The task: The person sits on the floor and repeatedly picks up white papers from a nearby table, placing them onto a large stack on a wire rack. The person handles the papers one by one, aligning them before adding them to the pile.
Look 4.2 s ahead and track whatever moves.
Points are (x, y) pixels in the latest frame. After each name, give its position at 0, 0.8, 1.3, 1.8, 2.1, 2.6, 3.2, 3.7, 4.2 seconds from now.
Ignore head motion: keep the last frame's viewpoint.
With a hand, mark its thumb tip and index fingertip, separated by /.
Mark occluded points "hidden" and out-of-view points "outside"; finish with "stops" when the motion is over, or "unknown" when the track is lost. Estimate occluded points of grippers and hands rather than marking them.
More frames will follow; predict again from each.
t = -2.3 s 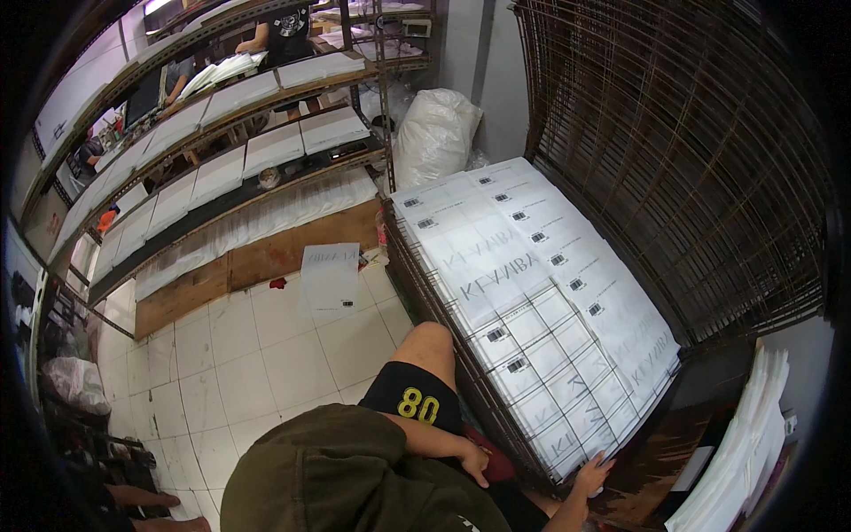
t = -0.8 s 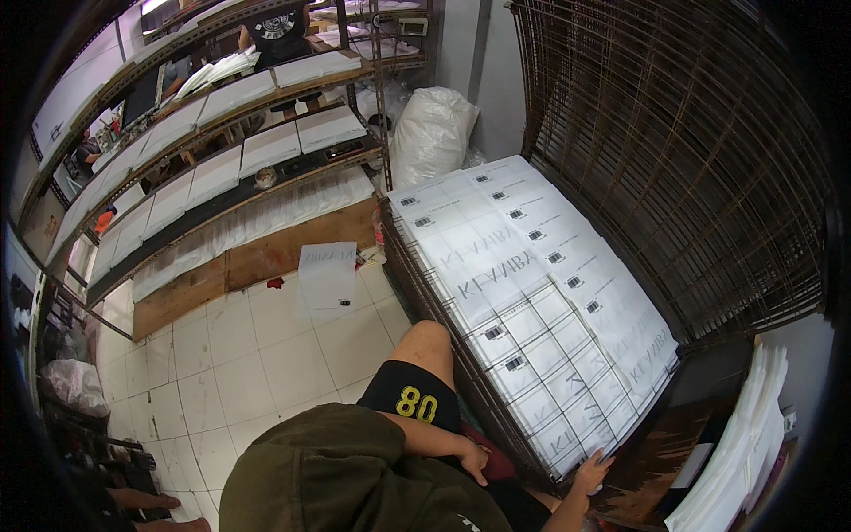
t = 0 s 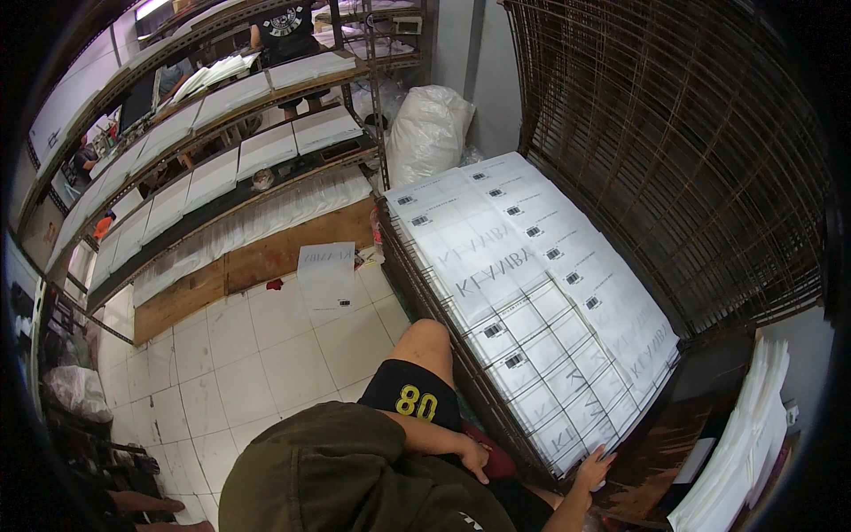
left hand: (487, 484)/(465, 469) (486, 483)/(465, 470) (478, 483)/(458, 468) stops
right hand: (604, 445)/(618, 453) (605, 445)/(619, 452) (596, 450)/(609, 456) (595, 445)/(609, 454) (595, 444)/(611, 453) (596, 445)/(610, 453) (595, 445)/(611, 452) (596, 446)/(604, 455) (598, 463)/(596, 466)

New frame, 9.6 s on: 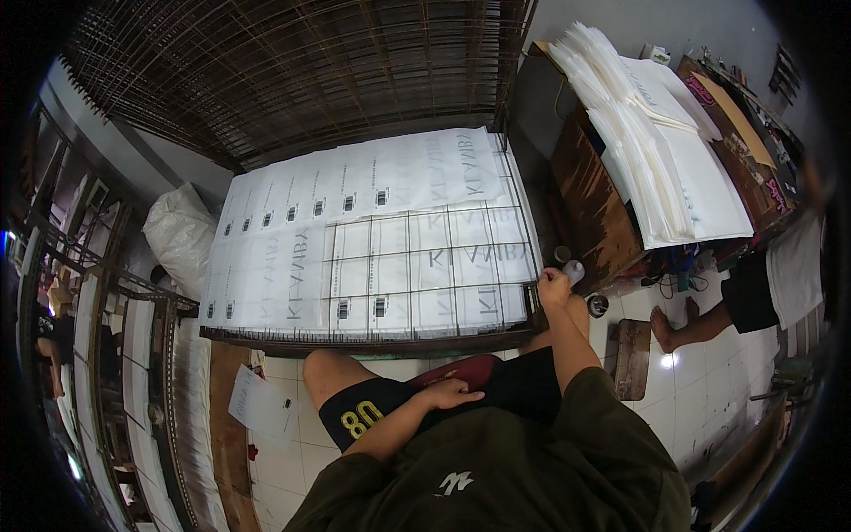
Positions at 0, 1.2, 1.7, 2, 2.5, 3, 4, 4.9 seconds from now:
right hand: (545, 274)/(545, 270) (546, 273)/(546, 270) (548, 267)/(551, 267) (548, 265)/(552, 267) (549, 266)/(553, 267) (548, 264)/(552, 265) (557, 425)/(553, 399) (554, 423)/(549, 396)

